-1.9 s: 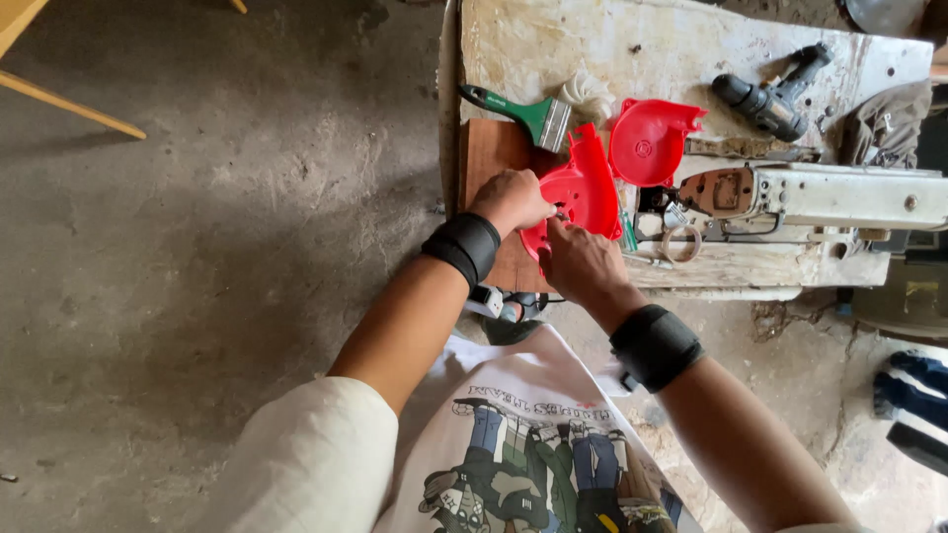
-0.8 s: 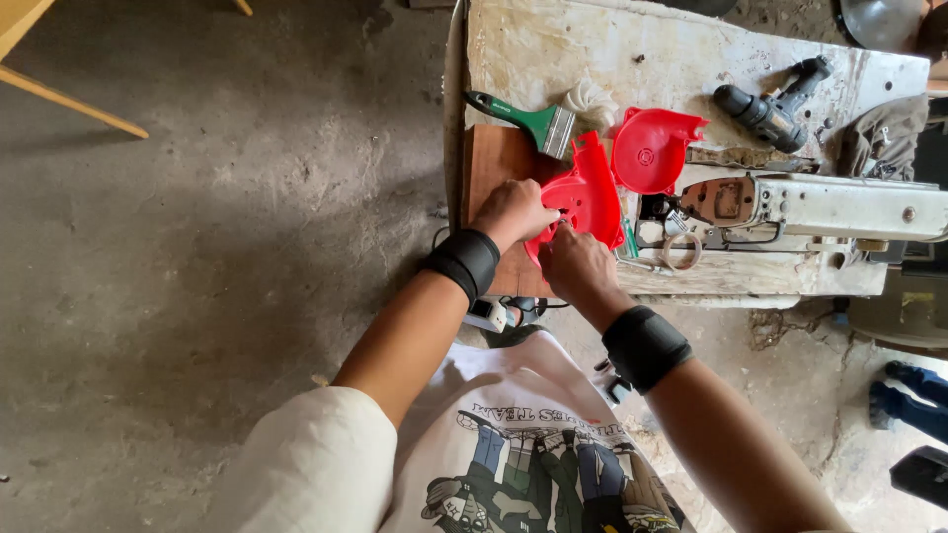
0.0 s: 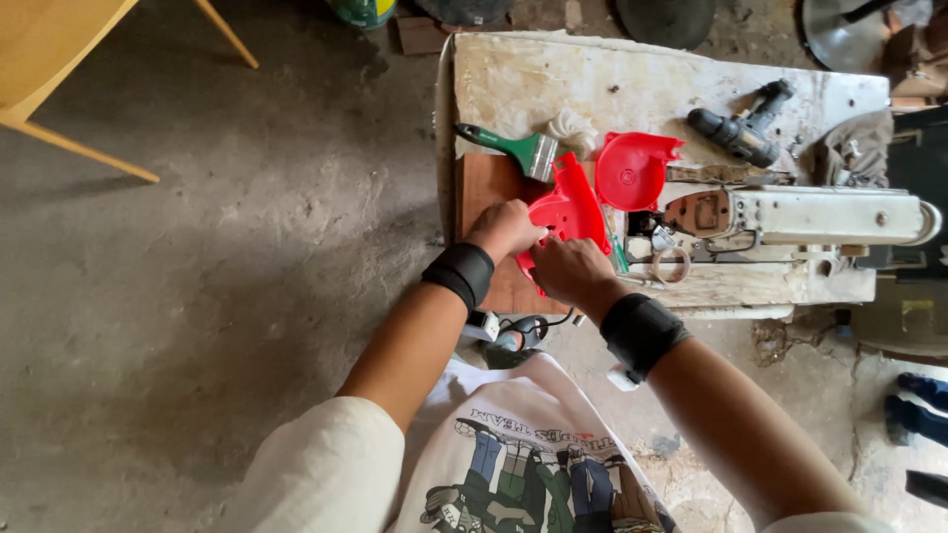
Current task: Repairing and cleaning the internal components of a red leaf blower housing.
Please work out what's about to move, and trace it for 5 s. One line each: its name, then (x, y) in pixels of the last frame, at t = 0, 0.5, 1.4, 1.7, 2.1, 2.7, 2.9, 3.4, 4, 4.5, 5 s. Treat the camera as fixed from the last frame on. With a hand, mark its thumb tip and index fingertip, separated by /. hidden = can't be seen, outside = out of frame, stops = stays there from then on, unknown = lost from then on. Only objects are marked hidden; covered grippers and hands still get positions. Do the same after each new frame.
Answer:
white plastic impeller fan: (572, 133) (572, 133) (572, 133) (572, 133) (572, 133) (572, 133) (572, 133) (624, 126) (704, 116) (732, 230) (676, 264)
red blower housing with motor: (567, 216) (567, 214) (555, 227) (570, 226) (599, 267) stops
small stubby screwdriver: (550, 233) (551, 231) (655, 296) (687, 330) (653, 280) (620, 284) (627, 292) (653, 399) (674, 345) hidden hidden
left hand: (545, 231)/(523, 222) (545, 227)/(520, 221) (524, 233)/(504, 214) (505, 216)/(495, 198) (483, 230)/(472, 225) (608, 186)/(596, 176) (618, 140)/(607, 139) (554, 153)/(550, 124) (706, 140)/(734, 82) (707, 274)/(765, 190) (666, 296)/(724, 231)
right hand: (539, 267)/(544, 257) (531, 261)/(547, 254) (646, 299)/(648, 289) (671, 332)/(681, 326) (648, 283)/(653, 274) (618, 284)/(612, 277) (623, 293)/(619, 287) (647, 396)/(643, 397) (668, 344)/(662, 343) (731, 245)/(722, 206) (685, 279)/(669, 259)

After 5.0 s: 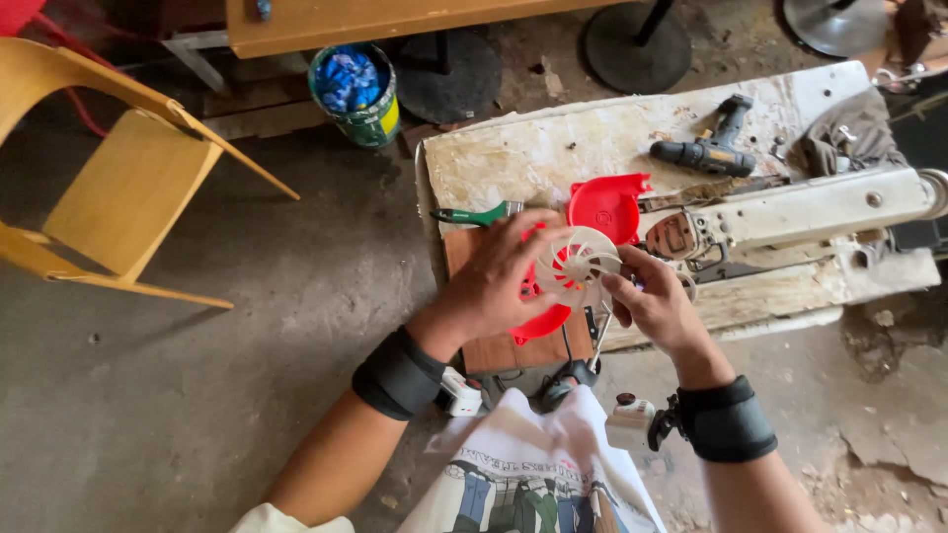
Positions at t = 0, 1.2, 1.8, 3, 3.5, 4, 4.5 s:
white plastic impeller fan: (578, 266) (575, 252) (592, 267) (585, 277) (575, 278) (558, 277) (533, 268)
left hand: (557, 295)/(570, 230) (525, 277)/(523, 262) (527, 278)/(528, 275) (526, 276)/(523, 271) (526, 275)/(523, 272) (514, 258)/(514, 243) (519, 278)/(513, 242)
right hand: (605, 278)/(597, 263) (595, 255)/(597, 251) (611, 273)/(614, 266) (604, 277)/(610, 269) (598, 278)/(602, 269) (578, 278)/(586, 264) (552, 269)/(559, 265)

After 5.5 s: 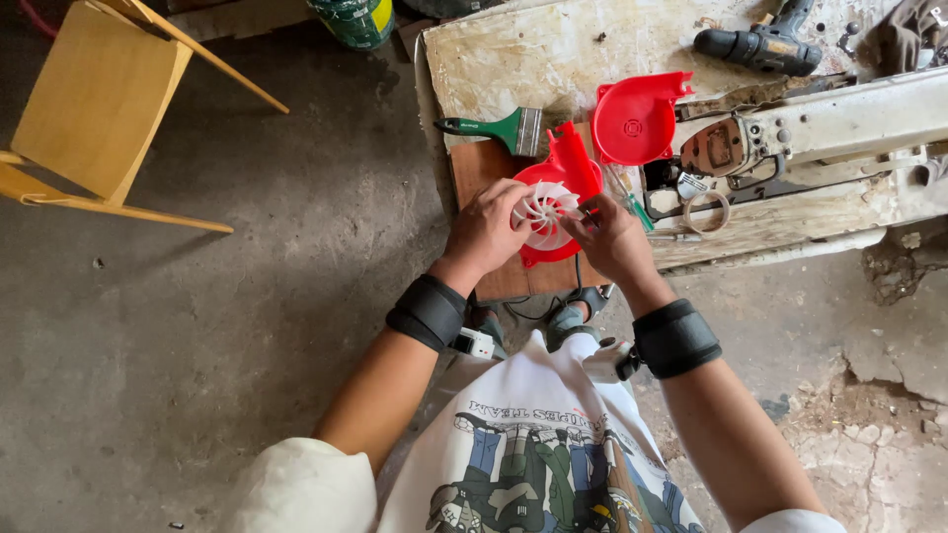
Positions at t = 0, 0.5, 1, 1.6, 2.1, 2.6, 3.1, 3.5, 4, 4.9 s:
left hand: (525, 219)/(531, 188) (530, 221)/(535, 189) (531, 218)/(536, 189) (533, 217)/(538, 187) (531, 219)/(536, 191) (527, 218)/(535, 186) (527, 211)/(536, 180) (527, 209)/(537, 179) (525, 212)/(535, 182) (536, 212)/(500, 164)
right hand: (563, 222)/(584, 210) (569, 222)/(588, 209) (569, 219)/(588, 209) (569, 225)/(587, 218) (568, 224)/(587, 216) (567, 225)/(585, 215) (568, 222)/(588, 213) (567, 221)/(586, 213) (565, 217)/(581, 210) (561, 213)/(596, 182)

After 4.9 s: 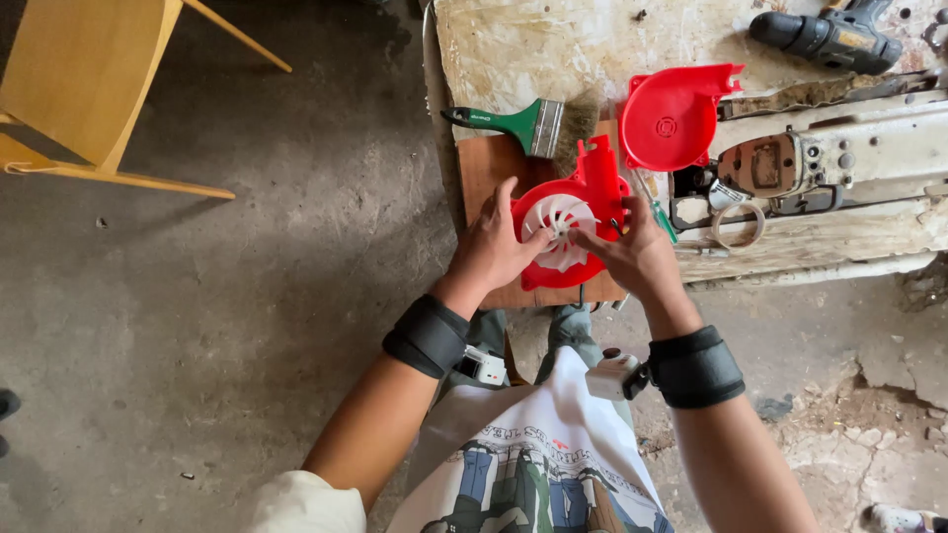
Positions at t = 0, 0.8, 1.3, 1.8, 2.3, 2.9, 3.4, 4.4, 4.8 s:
white plastic impeller fan: (558, 232) (554, 234) (553, 235) (554, 233) (556, 233) (547, 234) (537, 238) stops
red blower housing with motor: (567, 224) (564, 225) (563, 226) (564, 225) (567, 226) (561, 226) (547, 229) stops
small stubby screwdriver: (615, 227) (603, 230) hidden hidden hidden (642, 226) (780, 235) hidden hidden
left hand: (546, 231)/(508, 175) (547, 234)/(522, 195) (547, 236)/(520, 197) (548, 233)/(519, 195) (547, 231)/(516, 191) (537, 233)/(516, 200) (518, 241)/(498, 211) stops
right hand: (573, 235)/(616, 198) (567, 240)/(612, 205) (564, 239)/(611, 205) (564, 237)/(616, 193) (565, 235)/(616, 191) (622, 234)/(648, 218) (773, 233)/(773, 229) (758, 189)/(764, 168) (773, 200)/(770, 194)

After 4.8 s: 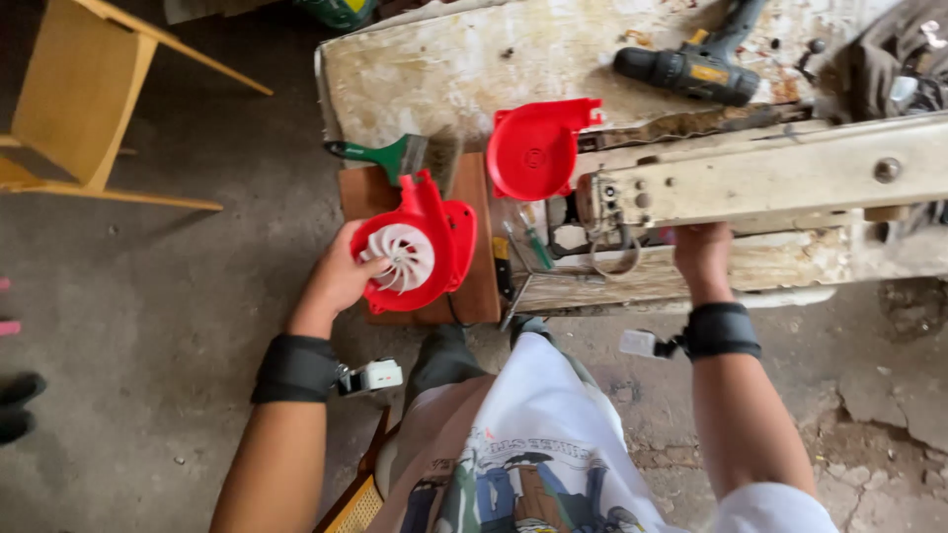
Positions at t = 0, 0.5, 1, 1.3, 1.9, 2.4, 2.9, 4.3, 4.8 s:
white plastic impeller fan: (397, 256) (399, 257) (416, 255) (415, 256) (430, 255) (422, 257) (415, 258) (422, 272) (422, 272)
red blower housing with motor: (409, 249) (410, 250) (425, 245) (423, 248) (437, 249) (430, 250) (427, 247) (436, 264) (436, 264)
small metal washer: hidden hidden hidden (512, 321) (452, 338) (447, 256) (417, 260) hidden hidden
left hand: (387, 259)/(376, 226) (391, 259)/(376, 225) (409, 254)/(394, 223) (401, 247)/(371, 204) (387, 252)/(364, 209) (414, 256)/(391, 215) (420, 260)/(399, 218) (392, 233)/(392, 214) (360, 236)/(356, 231)
right hand: (675, 214)/(673, 208) (704, 199)/(694, 187) (661, 274)/(668, 275) (523, 324)/(517, 300) (459, 348)/(455, 326) (450, 259)/(455, 245) (417, 262)/(424, 256) (362, 413)/(356, 403) (443, 365)/(438, 357)

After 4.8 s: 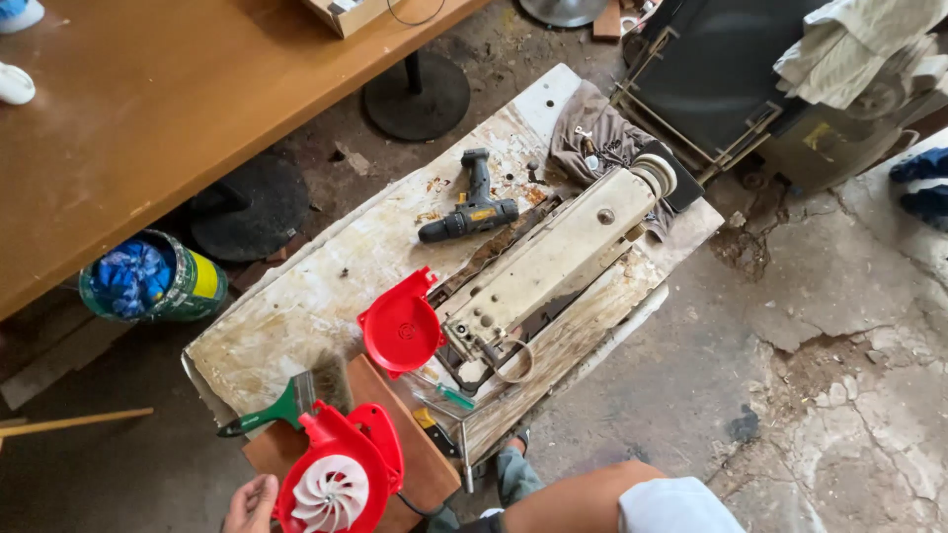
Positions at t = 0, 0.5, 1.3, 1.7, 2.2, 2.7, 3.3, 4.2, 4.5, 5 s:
red blower cover: (401, 326) (401, 326) (401, 326) (401, 326) (401, 326) (401, 326) (389, 292) (369, 306) stops
left hand: (272, 478)/(266, 477) (279, 470)/(279, 472) (275, 481)/(271, 481) (307, 470)/(298, 465) (310, 453)/(296, 443) (280, 508)/(259, 492) outside outside (261, 513)/(266, 528) (281, 487)/(280, 481)
right hand: outside (527, 326)/(525, 314) (514, 337)/(528, 336) (541, 343)/(559, 348) (463, 398)/(462, 385) (450, 369)/(449, 346) (429, 327)/(427, 300) (530, 409)/(531, 400) (543, 422)/(550, 423) (527, 423)/(528, 411)

